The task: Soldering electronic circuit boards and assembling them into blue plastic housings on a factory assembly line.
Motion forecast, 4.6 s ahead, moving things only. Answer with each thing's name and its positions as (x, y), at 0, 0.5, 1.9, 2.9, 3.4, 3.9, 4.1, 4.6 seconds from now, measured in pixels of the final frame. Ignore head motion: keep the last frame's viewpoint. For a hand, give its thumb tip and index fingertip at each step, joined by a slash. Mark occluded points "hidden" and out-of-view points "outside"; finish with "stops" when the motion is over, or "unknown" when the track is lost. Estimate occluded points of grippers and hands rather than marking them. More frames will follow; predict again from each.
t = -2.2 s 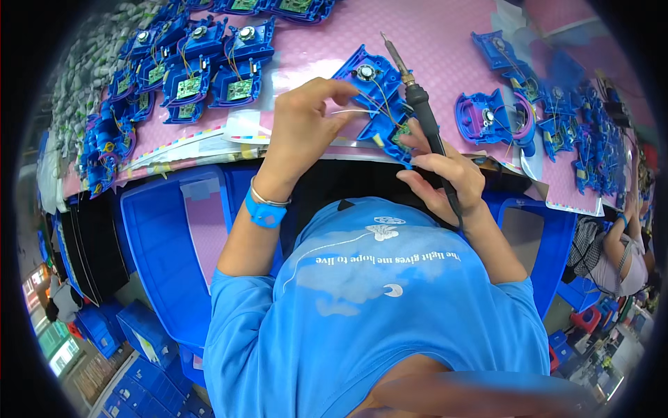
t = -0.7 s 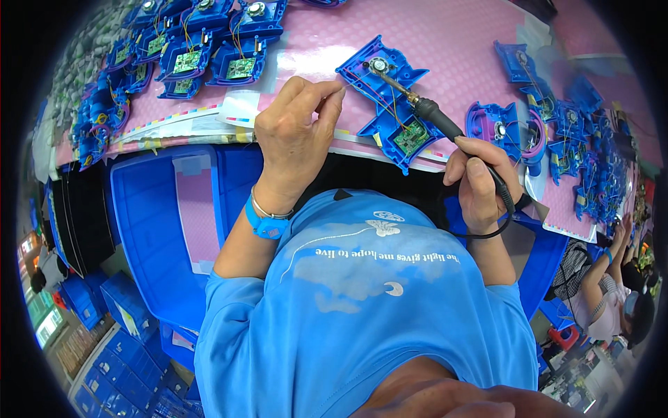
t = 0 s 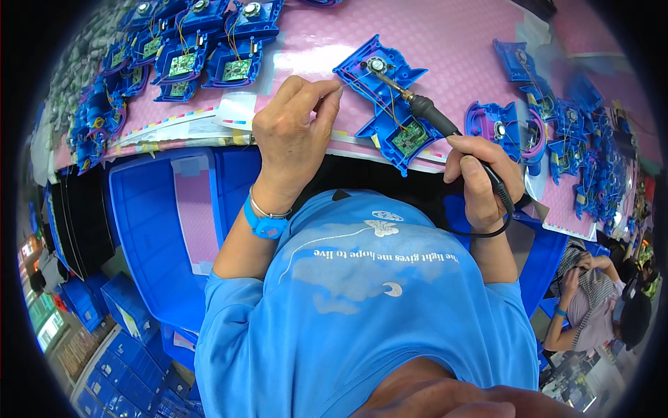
soldering iron: (426, 109) (423, 108) (411, 105) (417, 102) (433, 101) (412, 103) (412, 103) (419, 103)
solder wire: (349, 83) (348, 81) (340, 84) (357, 103) (368, 94) (361, 105) stops
left hand: (337, 95)/(335, 88) (336, 92)/(334, 85) (326, 96)/(326, 89) (335, 103)/(335, 96) (354, 94)/(358, 86) (343, 101)/(348, 93) (347, 101)/(350, 92) (347, 97)/(351, 89)
right hand: (468, 161)/(454, 134) (464, 164)/(451, 140) (456, 148)/(440, 127) (462, 151)/(446, 127) (482, 157)/(465, 129) (458, 141)/(442, 124) (459, 138)/(443, 122) (466, 142)/(448, 124)

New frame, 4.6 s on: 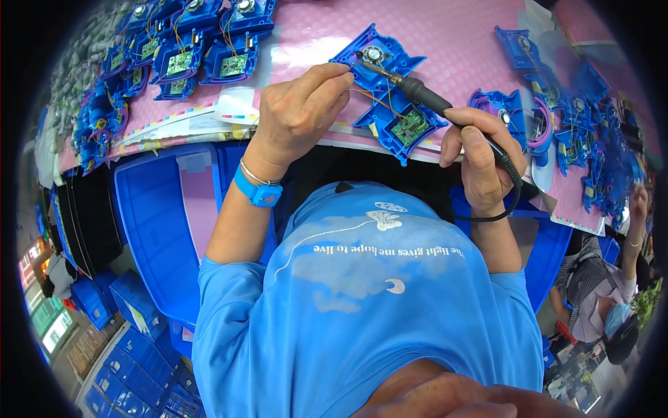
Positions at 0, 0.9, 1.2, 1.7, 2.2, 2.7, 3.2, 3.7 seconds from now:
soldering iron: (417, 91) (418, 89) (430, 91) (447, 100) (430, 96) (429, 93) (426, 95) (440, 95)
solder wire: (359, 91) (361, 89) (360, 89) (376, 107) (378, 94) stops
left hand: (345, 88)/(348, 79) (343, 87)/(347, 81) (339, 88)/(349, 80) (349, 102)/(360, 90) (361, 91)/(368, 79) stops
right hand: (468, 130)/(449, 111) (472, 136)/(452, 112) (482, 140)/(465, 118) (497, 153)/(481, 129) (479, 144)/(462, 119) (478, 143)/(462, 118) (471, 139)/(457, 121) (487, 145)/(473, 124)

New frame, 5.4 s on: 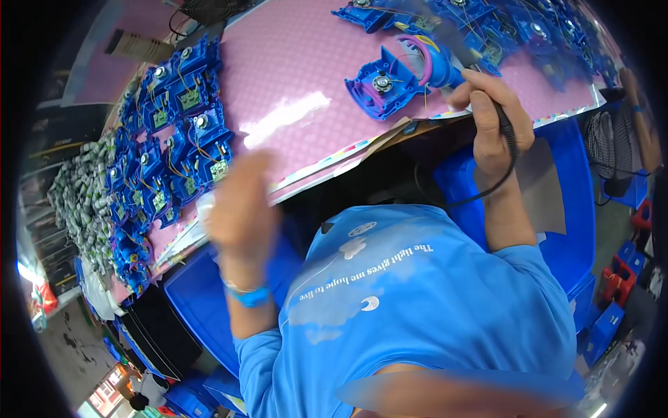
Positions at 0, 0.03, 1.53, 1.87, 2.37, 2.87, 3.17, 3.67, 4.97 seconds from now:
soldering iron: (459, 50) (459, 46) (331, 80) (326, 106) (323, 131) (320, 133) (320, 132) (310, 137) (306, 137)
solder wire: (343, 189) (344, 190) (294, 148) (269, 153) (267, 147) (269, 144) (270, 141) (264, 152) (284, 174)
blue housing with speaker and purple trim: (401, 75) (401, 75) (306, 131) stops
left hand: (257, 168)/(267, 155) (294, 168)/(304, 151) (289, 157)/(282, 141) (272, 160)/(263, 144) (268, 158)/(256, 150) (271, 154)/(259, 146) (272, 152)/(261, 144) (263, 159)/(251, 153) (273, 173)/(259, 162)
right hand: (470, 93)/(463, 71) (466, 91)/(461, 68) (345, 174)/(342, 130) (373, 155)/(362, 138) (378, 162)/(362, 150) (373, 160)/(358, 148) (373, 160)/(358, 148) (364, 157)/(350, 146) (357, 156)/(342, 146)

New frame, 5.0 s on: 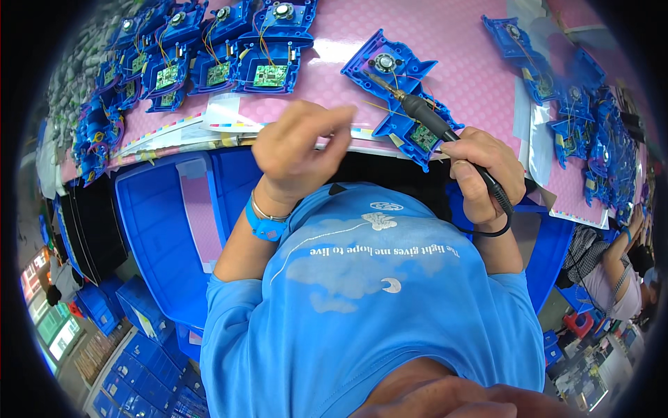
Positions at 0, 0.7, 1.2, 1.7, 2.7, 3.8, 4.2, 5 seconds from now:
soldering iron: (419, 109) (446, 110) (441, 109) (445, 109) (488, 104) (422, 104) (418, 102) (416, 102)
left hand: (341, 116)/(345, 97) (366, 121)/(388, 105) (371, 108)/(381, 88) (370, 105)/(379, 86) (420, 100)/(434, 90) (351, 104)/(359, 91) stops
right hand: (460, 164)/(450, 144) (488, 172)/(480, 151) (482, 167)/(474, 146) (486, 173)/(479, 151) (524, 174)/(519, 148) (467, 158)/(458, 138) (460, 155)/(453, 135) (461, 155)/(451, 134)

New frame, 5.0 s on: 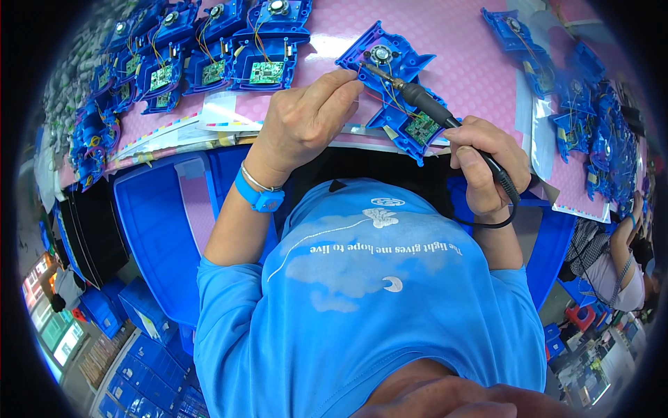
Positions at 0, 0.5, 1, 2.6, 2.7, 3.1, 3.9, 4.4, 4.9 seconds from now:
soldering iron: (417, 96) (422, 96) (426, 90) (558, 166) (557, 165) (544, 157) (534, 105) (514, 106) (533, 129)
solder wire: hidden hidden hidden (509, 216) (508, 215) (475, 191) (436, 136) (413, 163) (451, 170)
blue housing with circuit board and speaker: (271, 42) (271, 42) (271, 42) (271, 42) (333, 63) (353, 67) (240, 182) (251, 176) (251, 176)
blue housing with speaker and purple trim: (397, 92) (397, 92) (397, 92) (397, 92) (364, 56) (368, 55) (242, 171) (252, 177) (252, 177)
left hand: (349, 100)/(356, 84) (349, 99)/(356, 83) (358, 99)/(364, 87) (313, 49)/(320, 26) (319, 50)/(326, 26) (348, 67)/(344, 55) (235, 184)/(231, 185) (240, 201)/(225, 170) (194, 88)/(191, 66)
right hand: (464, 151)/(453, 129) (466, 155)/(458, 134) (467, 157)/(461, 135) (546, 238)/(544, 215) (546, 238)/(543, 216) (549, 224)/(534, 202) (565, 172)/(552, 161) (540, 180)/(527, 164) (550, 204)/(535, 189)

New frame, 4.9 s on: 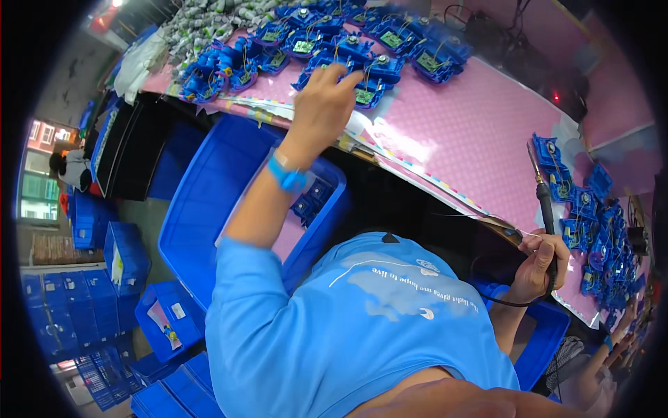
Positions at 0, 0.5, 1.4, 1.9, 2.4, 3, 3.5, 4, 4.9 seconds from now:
soldering iron: (544, 199) (553, 214) (553, 211) (550, 180) (545, 188) (561, 214) (563, 221) (557, 218) (565, 205)
solder wire: (491, 219) (506, 227) (499, 225) (490, 209) (480, 206) (516, 227) (527, 231) (517, 231) hidden
blue housing with circuit board and speaker: (374, 83) (374, 83) (393, 114) (264, 222) (296, 244) hidden hidden hidden (281, 247)
blue housing with circuit board and speaker: (344, 57) (411, 78) (403, 104) (266, 211) (299, 228) hidden hidden hidden (274, 239)
blue housing with green circuit board: (438, 57) (438, 57) (438, 57) (438, 57) (438, 57) (454, 57) (494, 90) (463, 82) (304, 180)
blue housing with green circuit board: (398, 33) (398, 33) (398, 33) (398, 33) (398, 33) (398, 33) (398, 33) (442, 75) (306, 146)
left hand: (346, 96)/(356, 81) (409, 95)/(419, 92) (387, 100)/(392, 91) (260, 221)/(258, 218) (292, 228)/(291, 221) (451, 56)/(460, 54) (490, 98)/(491, 95) (453, 74)/(459, 67) (288, 168)/(285, 162)
right hand: (550, 246)/(541, 241) (556, 257)/(547, 251) (557, 255)/(548, 250) (567, 224)/(556, 219) (555, 225)/(548, 220) (561, 259)/(555, 252) (562, 263)/(554, 256) (556, 259)/(550, 254) (575, 234)/(566, 232)

